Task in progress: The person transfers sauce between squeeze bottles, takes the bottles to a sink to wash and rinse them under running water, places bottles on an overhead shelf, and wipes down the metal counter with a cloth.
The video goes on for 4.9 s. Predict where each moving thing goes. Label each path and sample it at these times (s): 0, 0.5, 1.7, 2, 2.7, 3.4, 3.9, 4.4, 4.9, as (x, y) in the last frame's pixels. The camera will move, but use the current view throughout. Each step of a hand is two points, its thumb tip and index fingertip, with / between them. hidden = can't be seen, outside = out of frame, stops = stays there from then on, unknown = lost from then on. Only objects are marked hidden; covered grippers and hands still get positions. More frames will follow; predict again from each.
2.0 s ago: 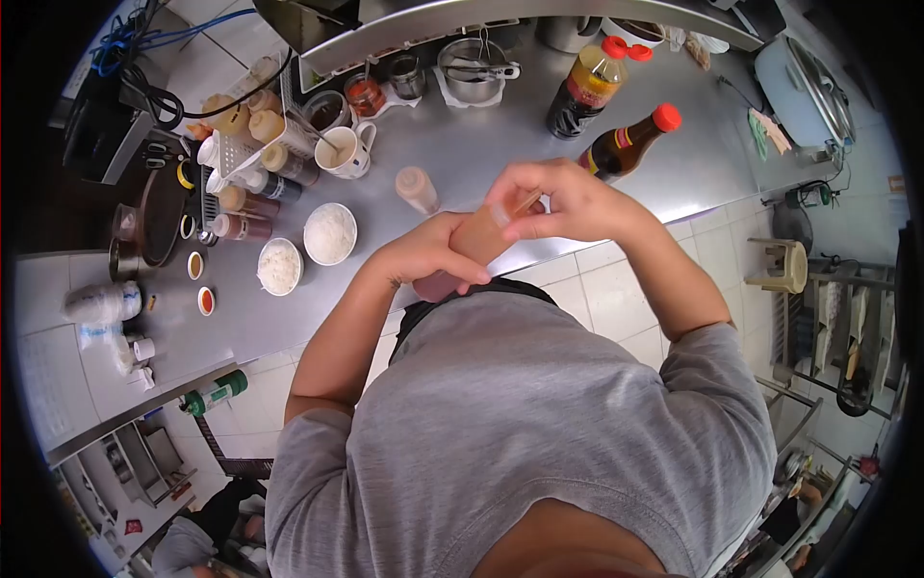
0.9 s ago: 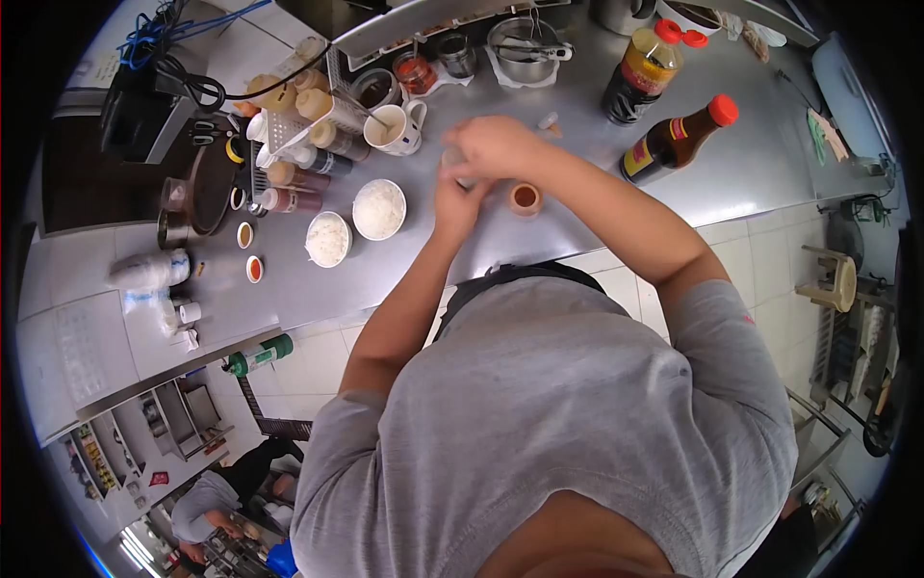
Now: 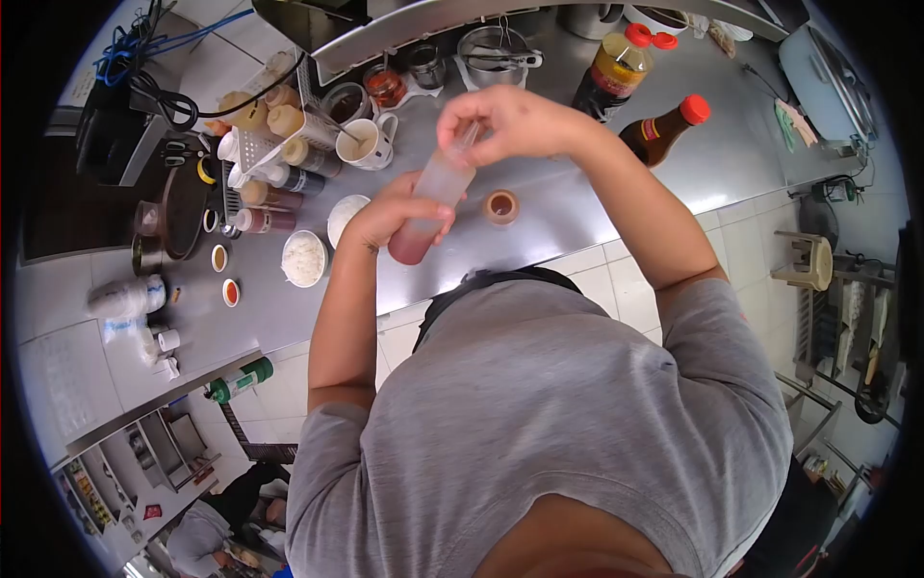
fuller squeeze bottle of red sauce: (500, 208) (500, 208) (486, 214) (481, 213) (486, 213) (479, 213) stops
nearly empty translucent squeeze bottle: (430, 207) (413, 156) (518, 196) (497, 191) (507, 193) (485, 199) (483, 199) stops
clear nozzle cap: (462, 144) (498, 147) stops
left hand: (449, 209)/(462, 194) (454, 172)/(412, 117) (506, 241)/(492, 177) (512, 230)/(495, 182) (508, 231)/(493, 191) (508, 228)/(488, 194) (505, 226)/(486, 193) stops
right hand: (466, 165)/(451, 147) (498, 109)/(493, 104) (536, 185)/(557, 142) (517, 207)/(544, 119) (528, 208)/(562, 129) (507, 213)/(520, 140) (506, 212)/(514, 143) (502, 212)/(512, 144) (498, 211)/(499, 142)

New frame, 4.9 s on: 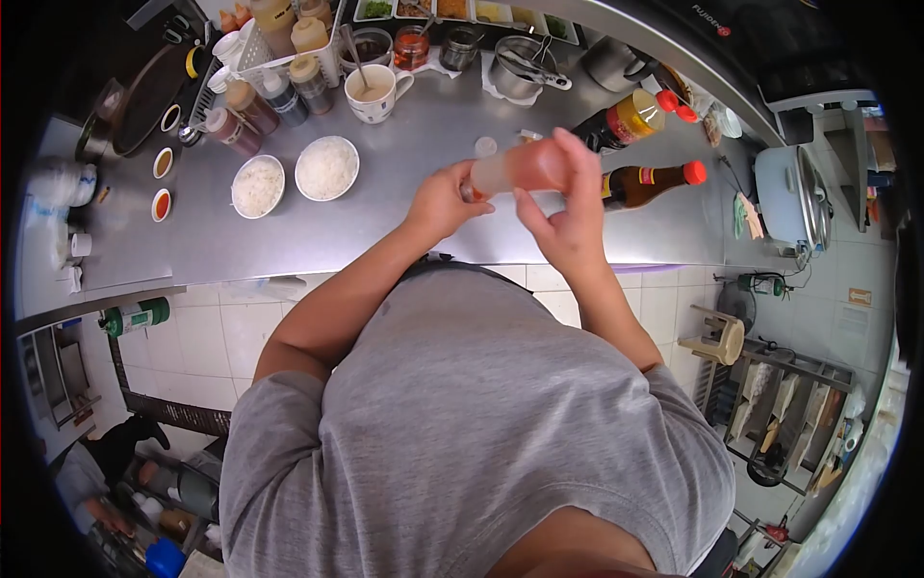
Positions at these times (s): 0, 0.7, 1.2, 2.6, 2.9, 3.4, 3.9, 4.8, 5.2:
fuller squeeze bottle of red sauce: (469, 191) (470, 188) (470, 171) (460, 170) stops
nearly empty translucent squeeze bottle: (521, 169) (541, 164) (542, 173) (506, 176) stops
silver foil sauce pouch with green label: hidden hidden hidden hidden hidden hidden hidden (836, 254) (655, 157)
left hand: (490, 209)/(483, 176) (487, 207)/(481, 170) (488, 197)/(477, 150) (758, 221)/(772, 195) (784, 243)/(799, 227) (809, 239)/(813, 222) (809, 238)/(813, 222) (793, 303)/(789, 248) (709, 284)/(699, 236)
right hand: (520, 191)/(558, 130) (566, 171)/(589, 144) (570, 194)/(549, 178) (867, 171)/(876, 176) unknown

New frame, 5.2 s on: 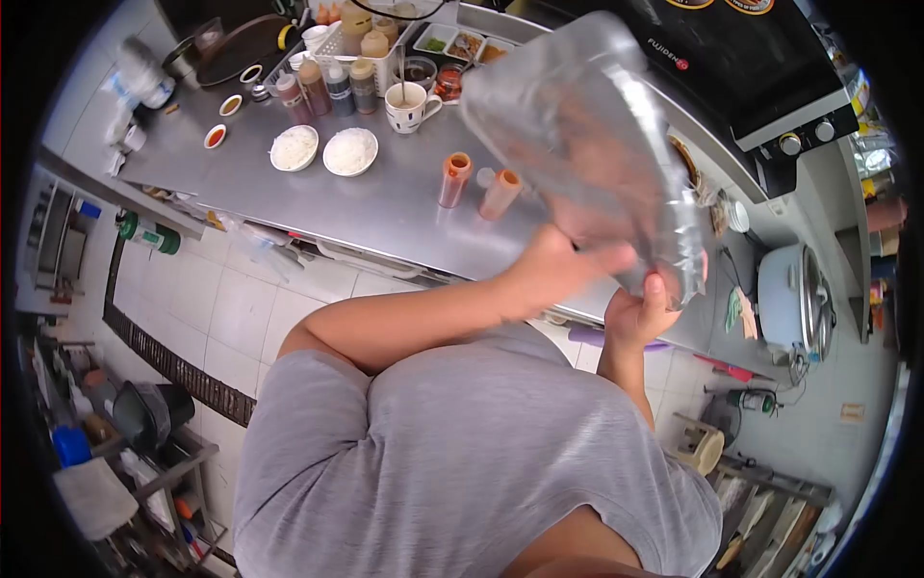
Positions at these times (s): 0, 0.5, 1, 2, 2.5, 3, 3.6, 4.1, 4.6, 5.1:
fuller squeeze bottle of red sauce: (453, 181) (453, 181) (453, 181) (453, 181) (453, 181) (453, 181) (453, 181) (453, 181) (442, 180) (420, 182)
sauce-stained nozzle cap: (534, 187) (534, 187) (534, 187) (534, 187) (534, 187) (534, 187) (534, 187) (534, 187) (535, 177) (434, 146)
silver foil sauce pouch with green label: (592, 152) (540, 178) (535, 169) (536, 171) (534, 181) (529, 189) (376, 165) (395, 134) stops
left hand: (621, 242)/(622, 211) (500, 161)/(539, 165) (492, 152)/(536, 159) (494, 154)/(535, 158) (505, 163)/(541, 173) (530, 216)/(530, 207) (373, 193)/(361, 188) (411, 236)/(399, 200) (452, 199)/(442, 170) (446, 220)/(444, 160)
right hand: (649, 282)/(677, 245) (582, 248)/(621, 235) (580, 231)/(622, 217) (583, 235)/(621, 224) (580, 248)/(611, 243) (559, 266)/(558, 257) (487, 233)/(521, 216) (505, 235)/(514, 206) (538, 185)/(541, 165) (441, 142)/(438, 135)

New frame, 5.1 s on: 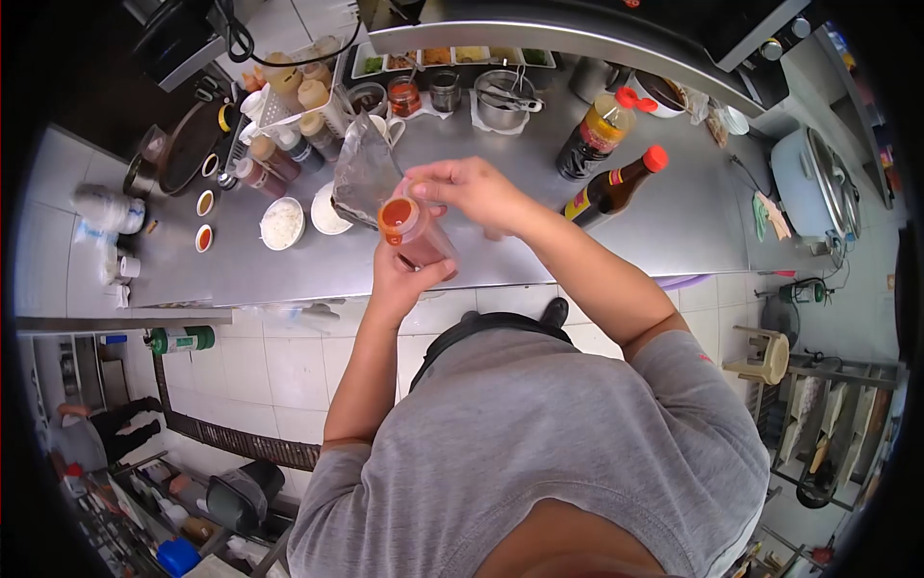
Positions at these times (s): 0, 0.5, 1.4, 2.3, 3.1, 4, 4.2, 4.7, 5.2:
fuller squeeze bottle of red sauce: (413, 234) (404, 250) (388, 352) (163, 421) (174, 415) (205, 297) (204, 344) (181, 421) (162, 476)
nearly empty translucent squeeze bottle: (494, 231) (494, 231) (463, 239) (140, 403) (171, 353) (228, 276) (213, 284) (134, 398) (181, 361)
sauce-stained nozzle cap: (411, 189) (407, 215) (367, 325) hidden hidden hidden hidden hidden hidden
left hand: (453, 263)/(427, 202) (444, 263)/(401, 210) (427, 346)/(363, 319) (174, 420)/(156, 415) (185, 419)/(170, 406) (223, 298)/(199, 291) (220, 344)/(196, 337) (190, 415)/(176, 418) (167, 474)/(158, 472)
right hand: (416, 186)/(411, 174) (474, 174)/(460, 159) (450, 258)/(445, 214) (163, 401)/(156, 377) (193, 360)/(189, 335) (246, 282)/(245, 259) (234, 296)/(229, 271) (156, 397)/(143, 388) (193, 360)/(191, 351)

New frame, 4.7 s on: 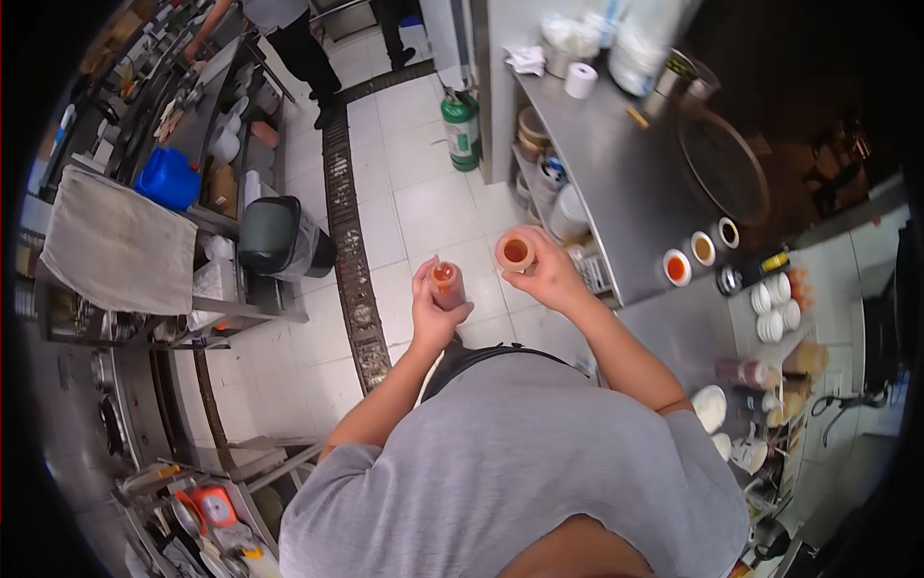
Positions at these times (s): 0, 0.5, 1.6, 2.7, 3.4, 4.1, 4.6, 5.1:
fuller squeeze bottle of red sauce: (446, 285) (293, 189) outside outside outside outside stops
nearly empty translucent squeeze bottle: (517, 253) (491, 205) hidden outside stops
left hand: (468, 309)/(447, 272) (303, 201)/(295, 178) outside outside outside outside stops
right hand: (507, 275)/(510, 235) (490, 215)/(498, 207) (413, 37)/(420, 41) outside outside outside outside outside

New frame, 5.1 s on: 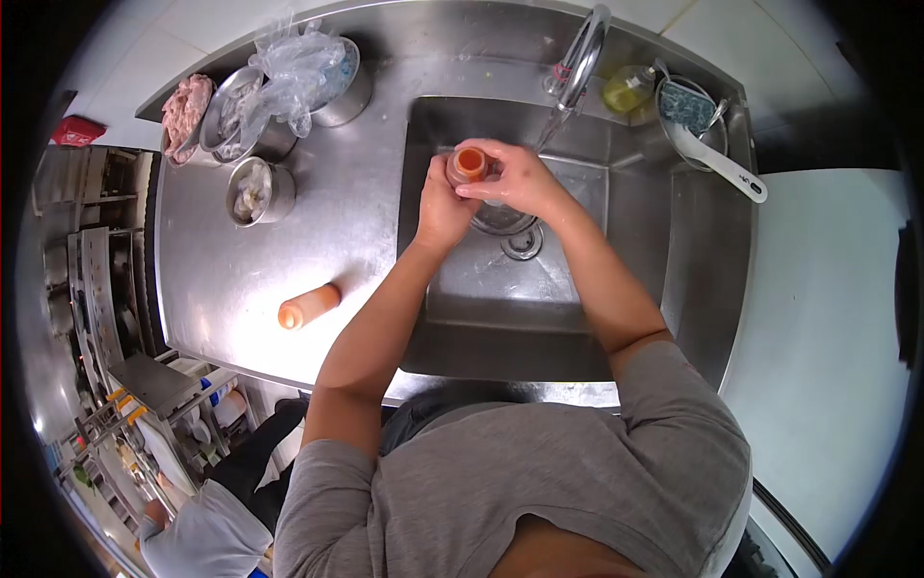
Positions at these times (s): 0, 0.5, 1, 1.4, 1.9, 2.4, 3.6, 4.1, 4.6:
fuller squeeze bottle of red sauce: (468, 166) (451, 176) (482, 154) (475, 157) (451, 182) (460, 201) (451, 241) (443, 245) (440, 262)
clear nozzle cap: (511, 178) (520, 168) (512, 167) (506, 166) (499, 165) (469, 195) (463, 178) (483, 189) (487, 227)
left hand: (479, 188)/(460, 157) (478, 205)/(470, 168) (507, 173)/(497, 147) (472, 163)/(462, 139) (463, 193)/(441, 166) (468, 217)/(450, 188) (466, 245)/(483, 214) (446, 244)/(487, 235) (435, 266)/(484, 265)
right hand: (462, 191)/(459, 152) (513, 144)/(501, 143) (490, 169)/(488, 140) (461, 159)/(468, 138) (511, 144)/(499, 159) (469, 210)/(460, 178) (470, 196)/(457, 166) (486, 214)/(462, 184) (506, 229)/(468, 211)

